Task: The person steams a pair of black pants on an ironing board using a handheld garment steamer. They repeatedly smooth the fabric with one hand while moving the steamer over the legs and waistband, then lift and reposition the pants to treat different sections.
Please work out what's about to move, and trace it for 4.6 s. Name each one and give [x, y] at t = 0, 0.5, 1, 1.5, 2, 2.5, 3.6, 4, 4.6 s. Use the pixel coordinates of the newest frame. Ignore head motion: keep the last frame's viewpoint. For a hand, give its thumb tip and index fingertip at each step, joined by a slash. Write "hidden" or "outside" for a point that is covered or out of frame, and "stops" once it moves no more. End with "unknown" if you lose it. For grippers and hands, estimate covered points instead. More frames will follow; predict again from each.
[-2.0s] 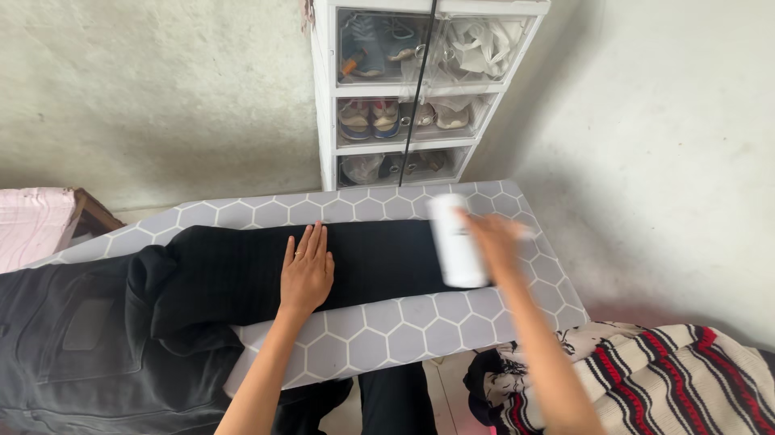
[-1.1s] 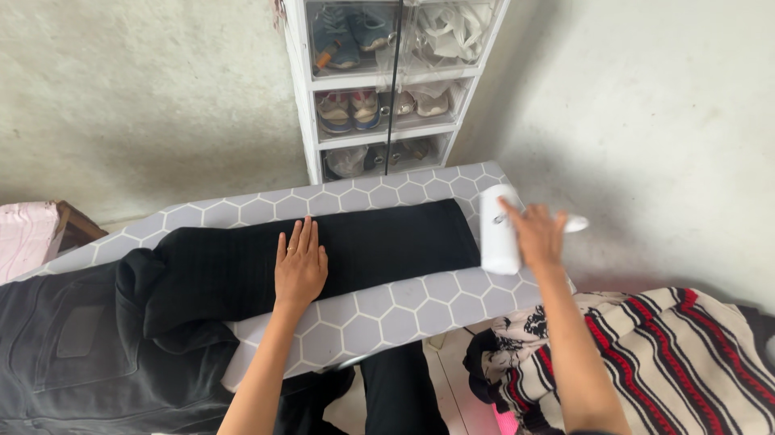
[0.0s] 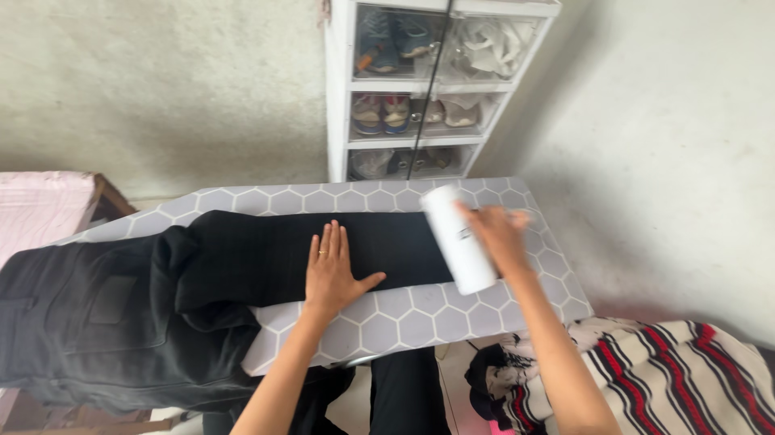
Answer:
white handheld lint roller: [460, 239] [433, 226] [388, 232] [390, 249] [438, 216] [407, 186] [521, 205] stops
black jeans with pocket patch: [218, 280] [218, 280] [218, 280] [218, 280] [218, 280] [218, 280] [218, 280] [218, 280] [242, 281]
left hand: [384, 277]/[338, 227] [387, 283]/[337, 228] [385, 285]/[330, 220] [358, 263]/[305, 216] [387, 282]/[330, 222] [391, 289]/[333, 224] [428, 293]/[414, 251] [196, 273]/[184, 262] [125, 366]/[133, 367]
right hand: [478, 228]/[458, 206] [445, 210]/[415, 196] [400, 216]/[370, 206] [391, 228]/[401, 226] [434, 243]/[439, 202] [398, 202]/[404, 172] [440, 264]/[441, 245] [307, 273]/[303, 241] [169, 246]/[175, 216]

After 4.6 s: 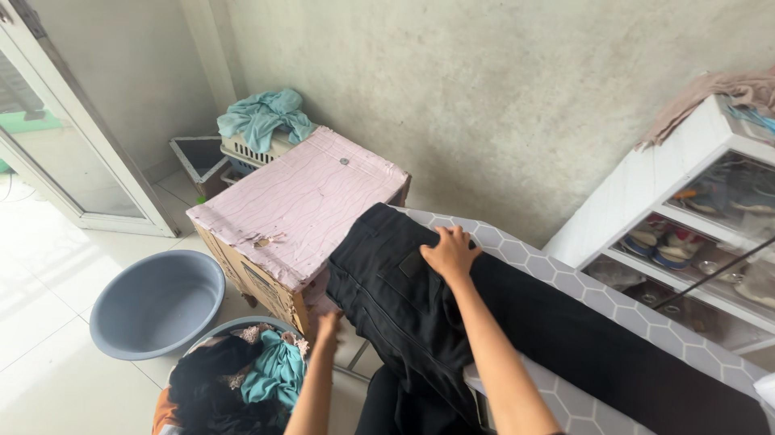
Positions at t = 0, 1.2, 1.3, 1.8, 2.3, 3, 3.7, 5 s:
black jeans with pocket patch: [466, 308] outside outside outside outside outside outside outside
left hand: [340, 304]/[336, 307] [648, 357]/[703, 396] [717, 390]/outside outside outside outside outside [376, 348]/[370, 336]
right hand: [427, 248]/[441, 231] outside outside unknown

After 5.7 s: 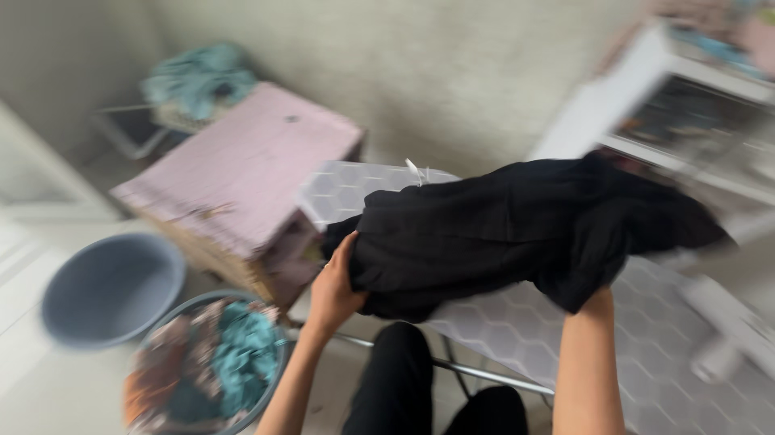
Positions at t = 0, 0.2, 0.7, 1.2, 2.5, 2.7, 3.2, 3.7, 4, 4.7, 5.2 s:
long soft black garment: [533, 230] [493, 257] [535, 269] [561, 274] [481, 244] [496, 252] [486, 249] [531, 233] [529, 233] [551, 243] [632, 251]
small black garment: [381, 266] [374, 259] [442, 194] [412, 214] [216, 350] [219, 371] [296, 334] stops
left hand: [368, 290]/[356, 237] [392, 252]/[399, 228] [411, 167]/[412, 144] [361, 204]/[357, 195] [175, 326]/[184, 330] [223, 295]/[199, 307] [407, 243]/[412, 212] [517, 248]/[518, 203] [483, 252]/[480, 206] [497, 262]/[520, 222] [571, 182]/[580, 176]
right hand: [510, 238]/[533, 221] [598, 286]/[632, 275] [638, 324]/[658, 318] [497, 251]/[508, 224] [346, 243]/[321, 226] [335, 270]/[330, 229] [561, 331]/[587, 308] [582, 342]/[594, 319] [581, 342]/[597, 320] [602, 338]/[608, 323] outside

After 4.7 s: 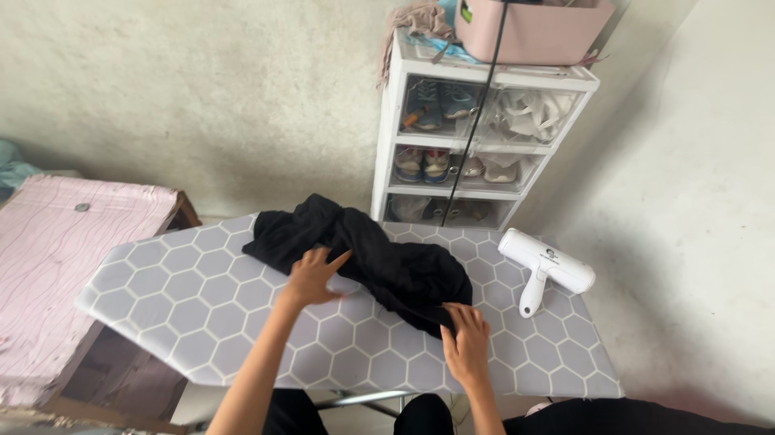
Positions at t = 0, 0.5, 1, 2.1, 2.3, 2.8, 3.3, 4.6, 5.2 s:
long soft black garment: [369, 260] [423, 245] [382, 271] [349, 286] [349, 289] [225, 291] [190, 288] [238, 242] [231, 291]
left hand: [345, 291]/[349, 247] [363, 200]/[371, 191] [314, 224]/[301, 208] [270, 287]/[261, 278] [329, 323]/[332, 360] [100, 312]/[126, 294] [168, 344]/[131, 326] [106, 283]/[101, 268] [154, 323]/[169, 306]
right hand: [442, 325]/[443, 308] [557, 261]/[542, 244] [454, 286]/[448, 282] [410, 346]/[420, 325] [394, 342]/[410, 319] [343, 319]/[345, 297] [300, 282]/[299, 256] [520, 250]/[520, 238] [440, 302]/[436, 294]

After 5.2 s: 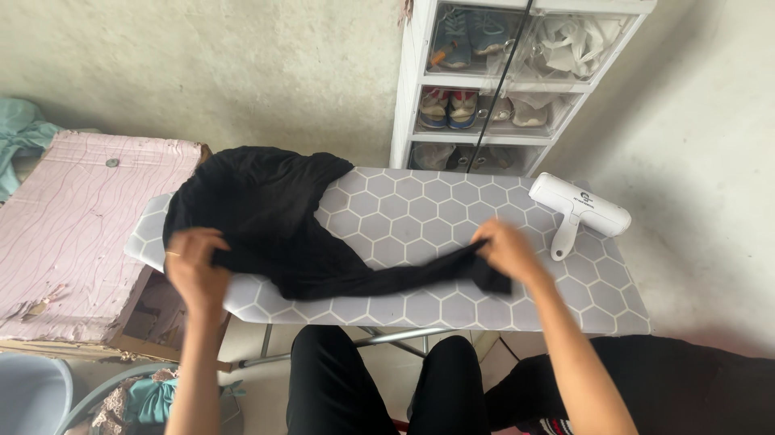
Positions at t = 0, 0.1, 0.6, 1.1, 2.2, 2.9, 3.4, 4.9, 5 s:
white handheld lint roller: [579, 207] [579, 207] [579, 207] [579, 207] [662, 234] [638, 243] [343, 207] [429, 197] [380, 203]
long soft black garment: [285, 230] [294, 213] [315, 229] [342, 230] [387, 241] [393, 225] stops
left hand: [206, 264]/[218, 247] [170, 248]/[179, 234] [212, 295]/[214, 283] [255, 298]/[252, 298] [391, 289]/[397, 256] [501, 308]/[503, 272] [252, 227]/[217, 224] [256, 279]/[233, 222] [256, 280]/[232, 224]
right hand: [477, 249]/[473, 241] [517, 212]/[513, 203] [516, 264]/[518, 235] [595, 246]/[607, 242] [626, 257]/[633, 258] [628, 279]/[638, 264] [366, 194]/[356, 186] [444, 183]/[420, 160] [393, 183]/[374, 161]

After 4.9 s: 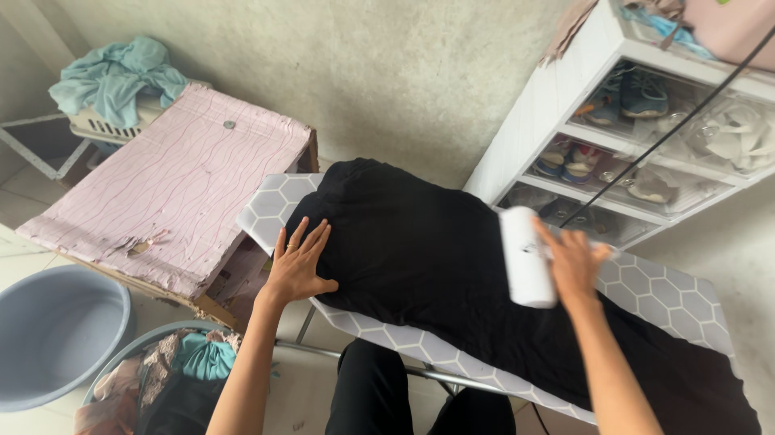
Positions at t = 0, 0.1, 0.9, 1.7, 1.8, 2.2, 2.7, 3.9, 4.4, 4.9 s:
white handheld lint roller: [528, 257] [476, 249] [368, 260] [400, 240] [464, 228] [427, 225] [513, 258] [490, 292] [466, 309] [445, 289]
left hand: [333, 288]/[327, 226] [332, 289]/[325, 227] [330, 288]/[323, 227] [331, 279]/[322, 220] [329, 279]/[320, 220] [338, 246]/[324, 218] [337, 246]/[323, 217] [324, 253]/[275, 225] [313, 247]/[289, 220] [414, 310]/[375, 262]
right hand: [551, 249]/[531, 218] [497, 234]/[485, 207] [395, 229]/[396, 232] [421, 222]/[425, 221] [481, 217]/[486, 219] [449, 213]/[455, 213] [538, 256]/[539, 255] [529, 306]/[522, 291] [496, 308]/[491, 298] [479, 274]/[469, 271]

